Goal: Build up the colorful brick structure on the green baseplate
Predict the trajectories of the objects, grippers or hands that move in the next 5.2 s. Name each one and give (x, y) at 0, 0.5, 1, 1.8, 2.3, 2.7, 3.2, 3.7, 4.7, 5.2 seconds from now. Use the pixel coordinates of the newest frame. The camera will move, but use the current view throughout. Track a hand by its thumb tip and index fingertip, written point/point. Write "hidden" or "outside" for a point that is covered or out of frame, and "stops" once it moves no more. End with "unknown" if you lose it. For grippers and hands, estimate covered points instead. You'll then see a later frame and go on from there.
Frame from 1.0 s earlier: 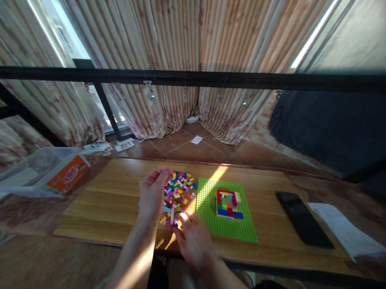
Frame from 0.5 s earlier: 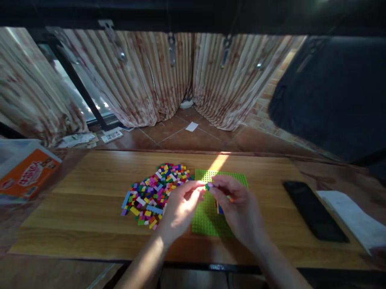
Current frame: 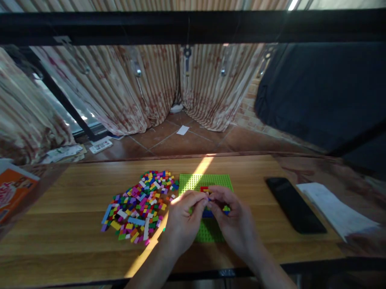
small green brick: (208, 197) (223, 192) (211, 193) (209, 196) hidden hidden hidden hidden hidden hidden
left hand: (207, 201)/(213, 200) (201, 186)/(202, 187) (200, 189)/(201, 193) (200, 192)/(203, 195) (198, 189)/(200, 189) (205, 189)/(206, 193) (209, 194)/(209, 197) (211, 197)/(212, 201) (202, 193)/(204, 198) (202, 193)/(204, 197)
right hand: (210, 201)/(207, 192) (228, 193)/(220, 190) (216, 193)/(211, 193) (212, 194)/(212, 185) (218, 189)/(218, 180) (213, 191)/(205, 184) (209, 197)/(201, 193) (213, 196)/(209, 197) (217, 192)/(214, 193) (214, 194)/(214, 189)

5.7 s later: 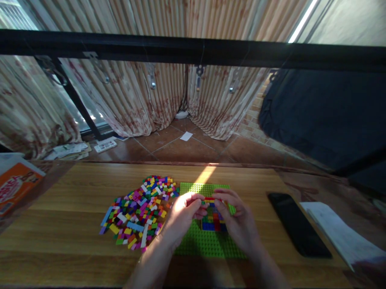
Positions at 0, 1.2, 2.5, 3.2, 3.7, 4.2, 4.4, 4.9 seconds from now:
small dark green brick: hidden hidden hidden hidden (175, 195) (177, 192) (177, 192) (202, 202)
left hand: (205, 201)/(204, 200) (208, 202)/(207, 201) (202, 203)/(204, 201) (187, 196)/(190, 194) (170, 200)/(176, 192) (174, 195)/(177, 194) (175, 194)/(178, 194) (200, 206)/(204, 202)
right hand: (218, 201)/(214, 199) (214, 206)/(209, 204) (218, 204)/(219, 202) (224, 202)/(224, 195) (212, 224)/(211, 197) (211, 225)/(209, 197) (212, 226)/(210, 196) (218, 205)/(212, 198)

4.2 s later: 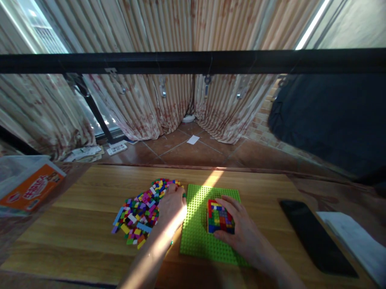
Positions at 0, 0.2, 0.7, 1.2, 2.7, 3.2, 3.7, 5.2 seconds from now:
small dark green brick: (184, 195) (184, 195) (209, 206) (216, 210) (215, 208) (215, 208) (215, 209) hidden
left hand: (181, 198)/(184, 197) (182, 197)/(185, 197) (208, 210)/(211, 206) (213, 213)/(220, 208) (210, 207)/(211, 207) (210, 207)/(210, 206) (208, 205)/(210, 205) (180, 203)/(184, 201)
right hand: (219, 231)/(217, 201) (219, 231)/(218, 201) (226, 210)/(220, 202) (220, 212)/(217, 209) (219, 210)/(215, 205) (219, 208)/(216, 205) (222, 205)/(218, 203) (225, 205)/(221, 204)

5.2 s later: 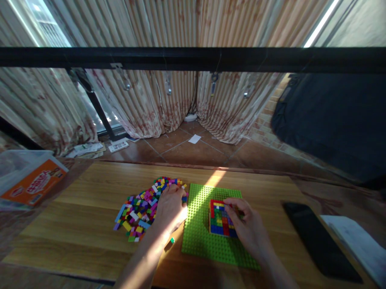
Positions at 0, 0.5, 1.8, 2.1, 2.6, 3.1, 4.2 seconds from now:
small blue brick: (185, 199) (193, 192) (205, 196) (205, 198) (207, 201) stops
left hand: (182, 202)/(186, 200) (196, 198)/(194, 196) (208, 200)/(207, 199) (207, 201)/(207, 199) (210, 205)/(210, 203) (211, 207)/(211, 207) (211, 207)/(212, 207)
right hand: (228, 206)/(223, 205) (225, 206)/(221, 202) (231, 205)/(226, 204) (225, 211)/(220, 212) (224, 210)/(223, 211) (224, 211)/(222, 214) (222, 209)/(220, 211)

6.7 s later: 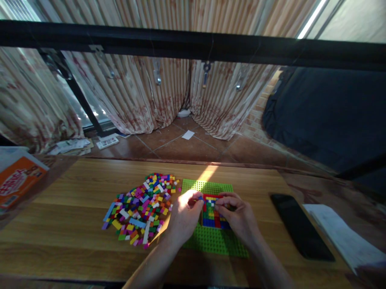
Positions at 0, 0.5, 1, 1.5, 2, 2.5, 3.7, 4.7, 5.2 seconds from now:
small blue brick: (201, 198) (208, 201) (209, 204) (208, 205) (210, 205) stops
small teal-green brick: hidden hidden hidden hidden (165, 234) (165, 234) hidden (162, 232) (216, 198)
left hand: (203, 201)/(206, 199) (207, 203)/(208, 200) (204, 205)/(206, 200) (205, 205)/(206, 202) (206, 205)/(205, 201) (207, 200)/(205, 198) (198, 189)/(196, 188) (154, 180)/(156, 177) (176, 190)/(178, 187)
right hand: (215, 204)/(216, 205) (216, 203)/(213, 200) (215, 206)/(211, 206) (213, 206)/(213, 209) (213, 206)/(214, 208) (226, 195)/(224, 198) (237, 193)/(233, 190) (165, 232)/(162, 235) (220, 199)/(212, 196)

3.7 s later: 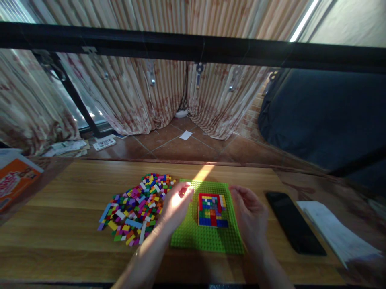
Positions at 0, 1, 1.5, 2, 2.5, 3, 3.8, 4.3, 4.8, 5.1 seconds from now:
small teal-green brick: hidden (159, 232) (212, 197) (214, 204) (213, 207) stops
left hand: (194, 188)/(192, 187) (150, 180)/(152, 178) (172, 190)/(174, 187) (183, 192)/(185, 190) (184, 193)/(185, 192) (183, 194)/(186, 192) (184, 195)/(186, 193) (177, 192)/(180, 189) (162, 184)/(164, 180) (162, 186)/(164, 182)
right hand: (232, 191)/(229, 189) (161, 232)/(158, 235) (215, 198)/(208, 195) (216, 206)/(210, 201) (216, 204)/(212, 199) (221, 201)/(220, 195) (215, 203)/(216, 195) (216, 200)/(217, 192) (173, 227)/(164, 227) (159, 232)/(154, 236)

